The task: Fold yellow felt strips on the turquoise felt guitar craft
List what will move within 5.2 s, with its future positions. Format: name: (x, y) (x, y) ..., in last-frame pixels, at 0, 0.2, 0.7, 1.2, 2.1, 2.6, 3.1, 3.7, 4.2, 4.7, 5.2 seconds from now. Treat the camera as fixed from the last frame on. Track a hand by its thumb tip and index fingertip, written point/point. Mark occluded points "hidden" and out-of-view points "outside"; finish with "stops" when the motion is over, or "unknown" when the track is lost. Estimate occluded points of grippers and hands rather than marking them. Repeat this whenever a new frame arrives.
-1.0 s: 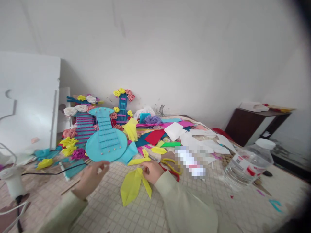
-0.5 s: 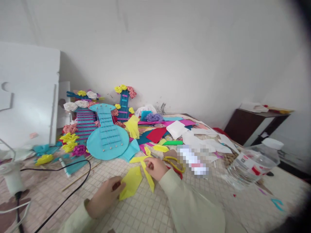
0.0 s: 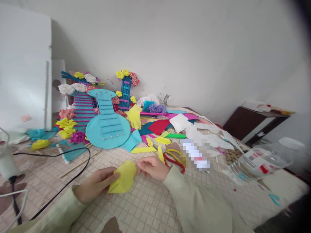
yellow felt sheet with cut corners: (123, 178) (121, 179) (124, 178) (123, 169) (127, 170) (126, 166) stops
left hand: (122, 175)/(120, 184) (121, 175)/(118, 185) (119, 173)/(120, 179) (118, 168)/(120, 164) (114, 180)/(119, 175) (115, 175)/(117, 174) (118, 177)/(119, 179) (118, 176)/(119, 177) (119, 173)/(117, 177) stops
right hand: (138, 162)/(135, 166) (139, 159)/(136, 160) (135, 166)/(135, 170) (138, 173)/(133, 160) (139, 168)/(140, 174) (138, 167)/(138, 170) (136, 172)/(136, 173) (137, 171)/(138, 171) (137, 168)/(140, 171) stops

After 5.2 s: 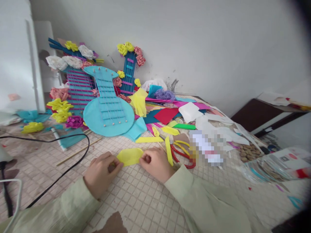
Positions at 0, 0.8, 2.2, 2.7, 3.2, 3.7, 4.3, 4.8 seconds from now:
yellow felt sheet with cut corners: (130, 157) (127, 156) (129, 157) (125, 156) (130, 193) (123, 171) (129, 167) (129, 166)
left hand: (122, 163)/(118, 168) (121, 162)/(118, 159) (118, 164)/(116, 154) (113, 155)/(114, 150) (130, 176)/(133, 168) (123, 164)/(124, 167) (111, 171)/(117, 174) (117, 177)/(119, 173)
right hand: (143, 159)/(146, 163) (136, 167)/(127, 166) (144, 166)/(144, 169) (155, 147)/(149, 148) (137, 169)/(139, 177) (142, 166)/(136, 162) (142, 169)/(141, 169) (142, 167)/(142, 169)

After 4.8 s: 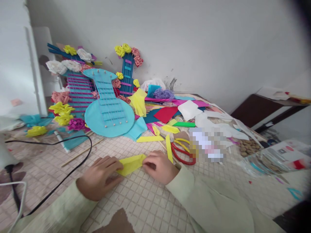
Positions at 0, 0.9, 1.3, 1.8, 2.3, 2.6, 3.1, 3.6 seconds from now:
left hand: (120, 176)/(122, 172) (122, 171)/(121, 172) (125, 170)/(123, 172) (123, 167)/(119, 173) (124, 167)/(118, 174) (123, 166)/(118, 173) (119, 168)/(115, 171) (118, 168)/(115, 171)
right hand: (144, 165)/(144, 167) (144, 164)/(147, 166) (144, 162)/(145, 165) (144, 162)/(145, 164) (144, 161)/(145, 164) (144, 161)/(146, 165) (143, 163)/(144, 164) (129, 180)/(126, 174)

